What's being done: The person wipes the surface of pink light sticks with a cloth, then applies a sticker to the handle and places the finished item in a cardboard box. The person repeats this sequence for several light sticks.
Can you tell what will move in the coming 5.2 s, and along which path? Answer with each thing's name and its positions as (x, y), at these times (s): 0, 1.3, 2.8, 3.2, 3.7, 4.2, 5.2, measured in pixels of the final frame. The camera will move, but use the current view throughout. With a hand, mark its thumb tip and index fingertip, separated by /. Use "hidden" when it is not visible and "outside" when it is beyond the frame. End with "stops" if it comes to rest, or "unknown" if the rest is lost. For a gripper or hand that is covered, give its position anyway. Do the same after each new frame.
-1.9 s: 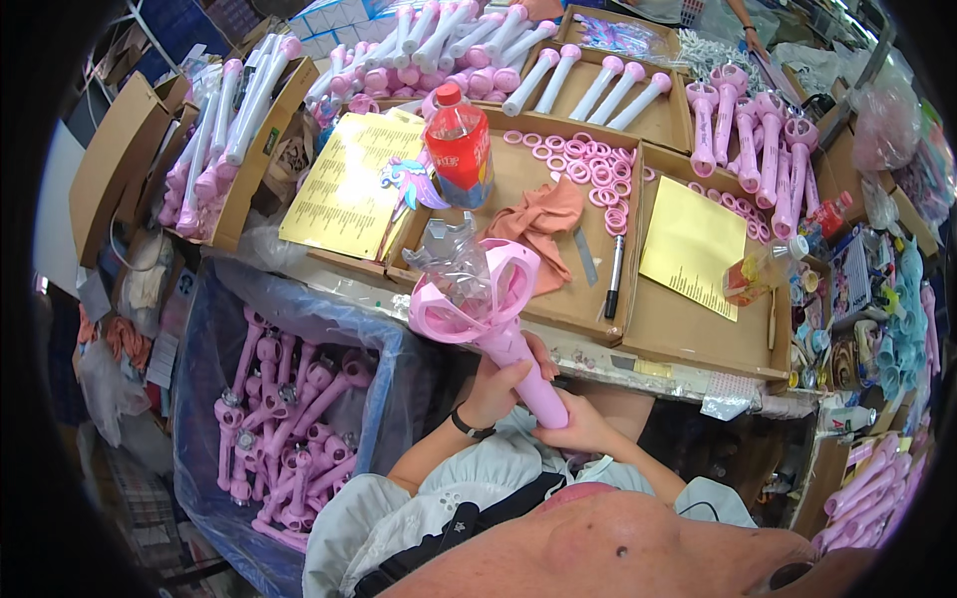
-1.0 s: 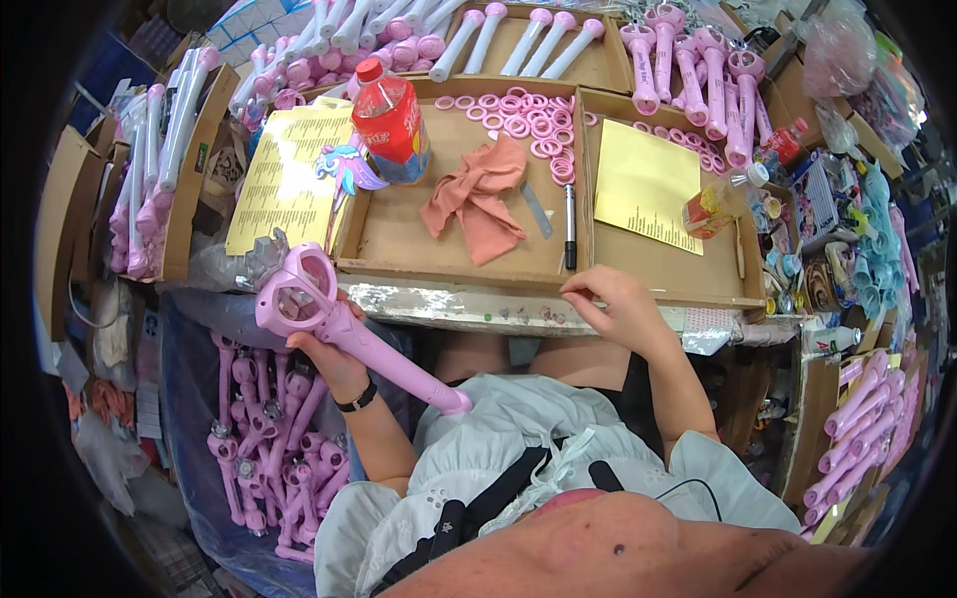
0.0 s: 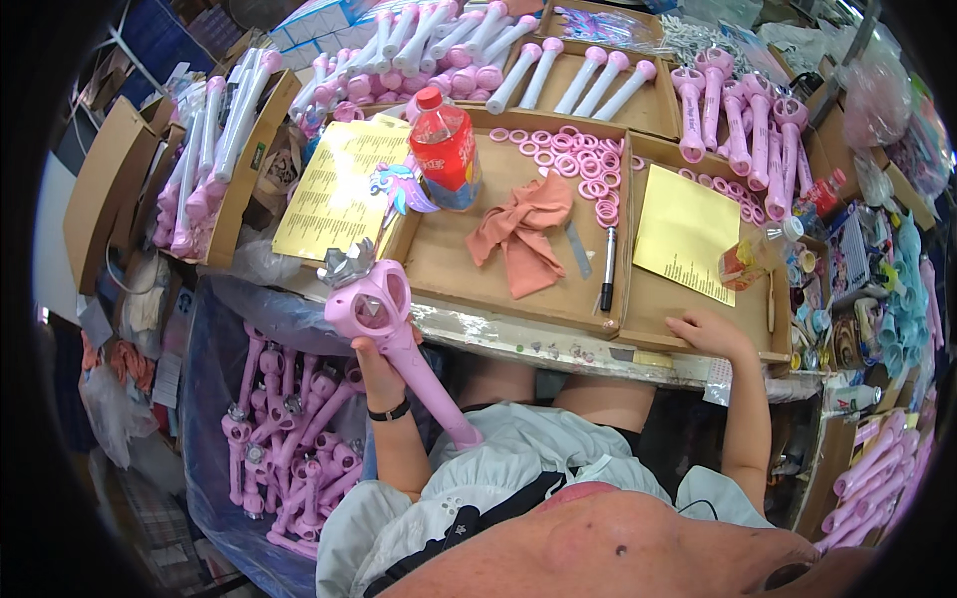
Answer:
pink light stick with silver crown: (399, 347) (480, 334) (495, 322) (484, 323) (465, 323) (486, 334) (501, 342)
left hand: (347, 348)/(388, 302) (437, 279)/(495, 279) (523, 340)/(456, 265) (508, 339)/(448, 261) (425, 280)/(479, 275) (471, 319)/(483, 273) (539, 377)/(467, 300)
right hand: (670, 319)/(686, 339) (554, 334)/(542, 309) (533, 337)/(534, 334) (538, 335)/(537, 325) (540, 330)/(541, 317) (534, 331)/(537, 322) (549, 349)/(548, 341)

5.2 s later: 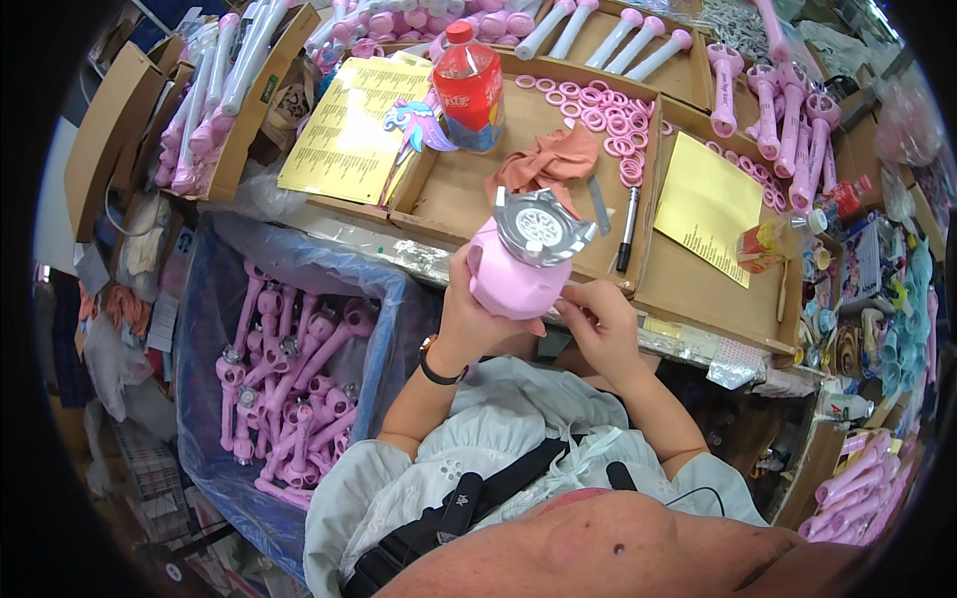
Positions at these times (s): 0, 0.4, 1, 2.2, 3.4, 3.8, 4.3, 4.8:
pink light stick with silver crown: (513, 292) (511, 291) (518, 289) (466, 262) (549, 276) (541, 266) (511, 246) (517, 259)
small white-handled pick tool: hidden hidden (575, 312) (559, 341) (638, 216) (638, 220) (575, 361) (574, 364)
left hand: (549, 333)/(481, 244) (550, 334)/(484, 247) (549, 342)/(492, 248) (394, 270)/(476, 205) (553, 303)/(560, 252) (555, 293)/(560, 251) (453, 227)/(510, 192) (532, 277)/(525, 229)
right hand: (561, 305)/(562, 296) (557, 300)/(555, 298) (559, 306)/(559, 307) (521, 364)/(553, 335) (598, 213)/(606, 207) (596, 217)/(589, 207) (530, 383)/(562, 360) (529, 384)/(563, 364)

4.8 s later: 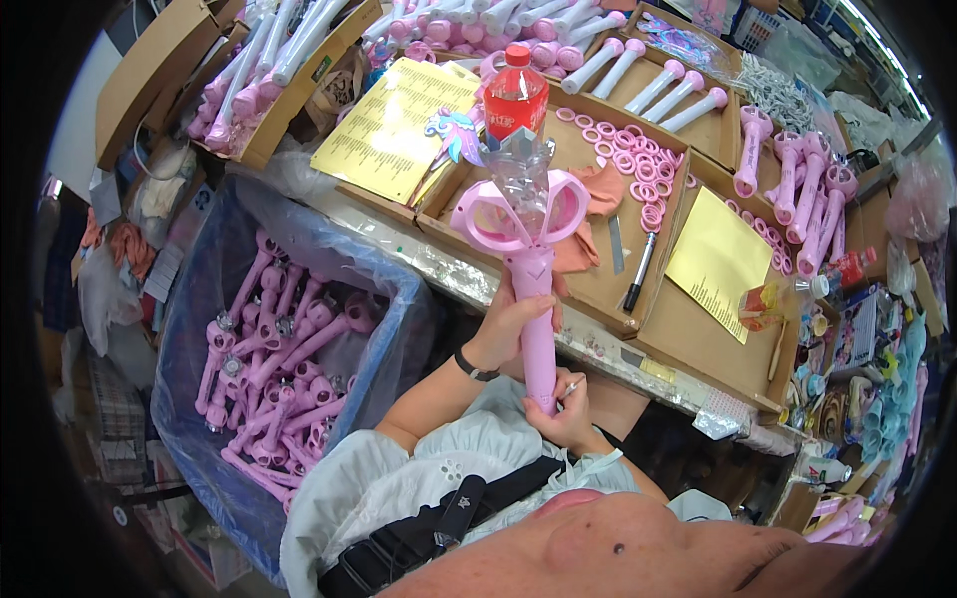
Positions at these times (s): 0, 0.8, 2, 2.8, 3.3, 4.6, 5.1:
pink light stick with silver crown: (532, 281) (523, 273) (528, 300) (523, 294) (531, 305) (526, 276) (520, 291)
small white-handled pick tool: (568, 392) (570, 277) hidden hidden hidden (565, 386) (562, 392)
left hand: (546, 300)/(546, 254) (481, 233)/(540, 240) (532, 332)/(511, 267) (525, 326)/(507, 273) (520, 334)/(510, 260) (525, 286)/(528, 238) (499, 287)/(532, 249)
right hand: (521, 405)/(557, 390) (571, 294)/(581, 297) (561, 335)/(569, 322) (567, 330)/(565, 309) (558, 340)/(560, 344) (520, 388)/(556, 379) (518, 397)/(553, 385)

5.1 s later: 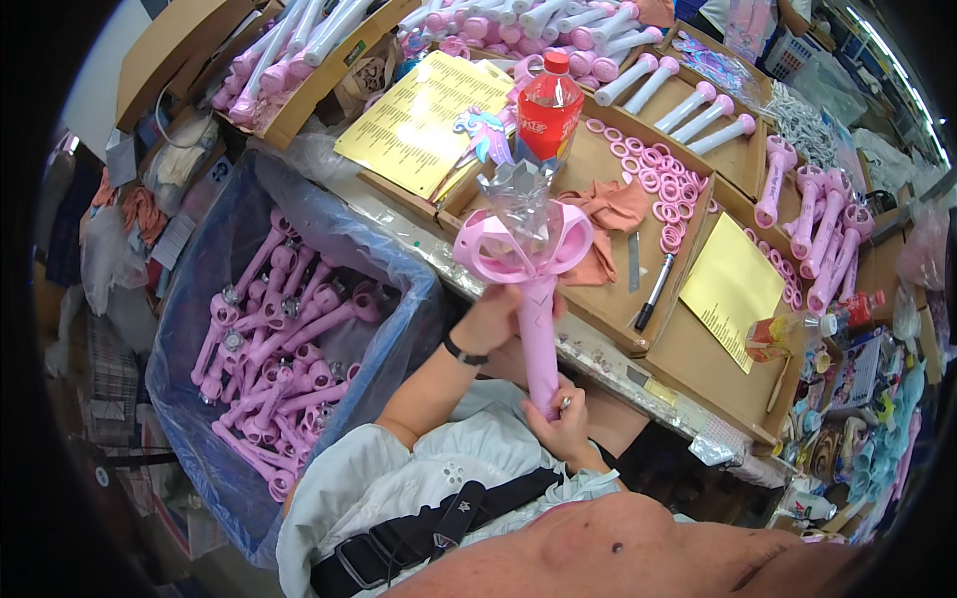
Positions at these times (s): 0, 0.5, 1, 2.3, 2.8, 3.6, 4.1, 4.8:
pink light stick with silver crown: (535, 299) (538, 297) (560, 290) (535, 305) (514, 297) (523, 286) (497, 259) (491, 273)
small white-handled pick tool: (565, 404) (583, 389) (596, 378) (587, 394) (700, 344) (708, 337) stops
left hand: (517, 294)/(551, 259) (512, 241)/(502, 202) (495, 227)/(506, 195) (468, 257)/(552, 247) (512, 318)/(512, 247) (460, 238)/(542, 226) (424, 217)/(494, 195) (410, 218)/(489, 194)
right hand: (520, 405)/(556, 396) (541, 416)/(570, 396) (556, 402)/(577, 389) (541, 412)/(564, 403) (710, 345)/(719, 346) (535, 413)/(543, 350) (551, 418)/(576, 373) (561, 424)/(558, 374)

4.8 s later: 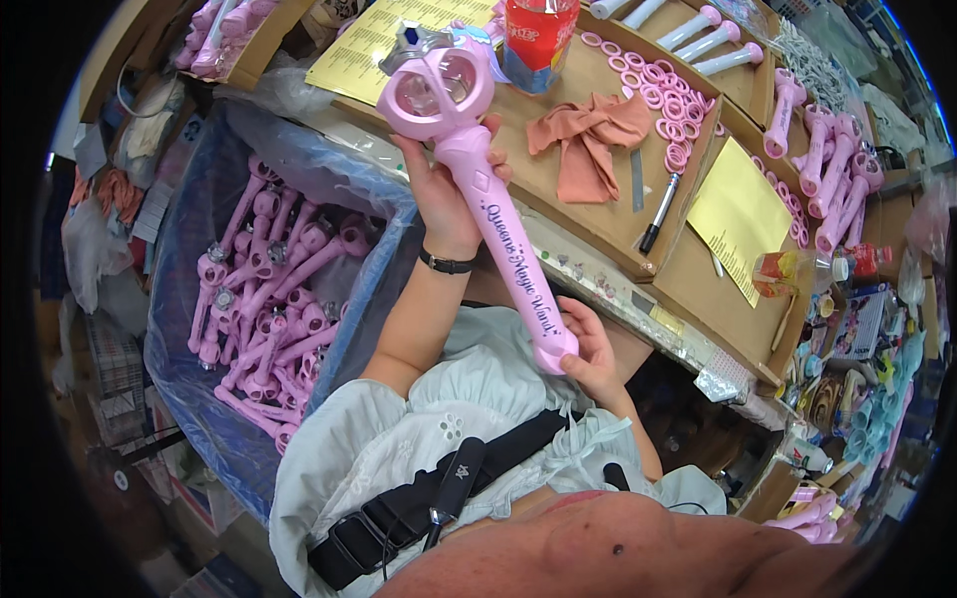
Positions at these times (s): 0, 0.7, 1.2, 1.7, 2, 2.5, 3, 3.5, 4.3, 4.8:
pink light stick with silver crown: (481, 191) (500, 165) (506, 159) (526, 182) (526, 187) (541, 194) (546, 195) (550, 197) (553, 201) (547, 175)
thin gold-handled blade: hidden hidden hidden (585, 314) (552, 296) (571, 293) (551, 306) (580, 288) (554, 304) (647, 317)
left hand: (388, 138)/(476, 106) (443, 155)/(522, 152) (468, 159)/(521, 164) (495, 172)/(528, 182) (491, 172)/(532, 180) (502, 172)/(562, 191) (509, 174)/(569, 196) (514, 179)/(568, 200) (513, 179)/(577, 195) (504, 175)/(568, 190)
right hand: (564, 356)/(559, 300) (522, 354)/(533, 290) (656, 331)/(668, 318) (587, 320)/(595, 312) (543, 309)/(555, 299) (559, 299)/(576, 289) (557, 305)/(570, 297) (571, 295)/(585, 291) (563, 287)/(572, 289) (634, 317)/(634, 315)

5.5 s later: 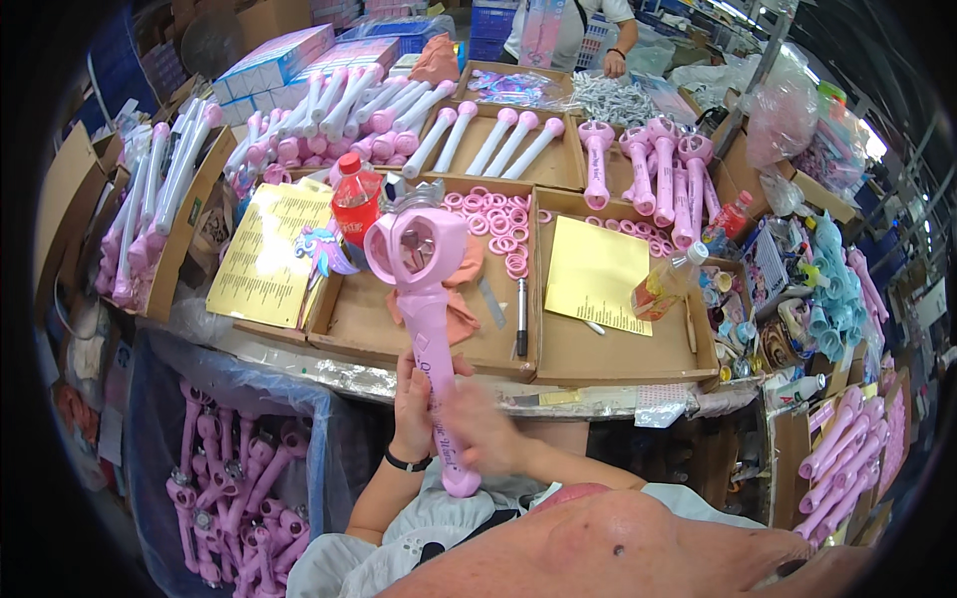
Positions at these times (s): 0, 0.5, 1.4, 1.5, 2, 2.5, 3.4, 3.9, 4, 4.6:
pink light stick with silver crown: (428, 329) (402, 328) (435, 342) (435, 343) (413, 338) (616, 124) (665, 169) stops
pink light stick with silver crown: hidden hidden hidden hidden hidden hidden (342, 397) (364, 401) stops
left hand: (404, 369)/(433, 355) (423, 374)/(414, 351) (452, 374)/(442, 345) (450, 375)/(442, 347) (337, 328)/(374, 292) (406, 388)/(411, 372) (370, 398)/(342, 365) (399, 407)/(369, 371) (401, 407)/(372, 371) (407, 407)/(378, 372)
right hand: (470, 458)/(446, 421) (446, 461)/(452, 414) (456, 469)/(457, 440) (455, 469)/(456, 440) (475, 475)/(463, 437) (598, 160)/(604, 162) (583, 315)/(584, 300) (585, 317)/(590, 299) (585, 314)/(589, 295) (598, 301)/(593, 290)

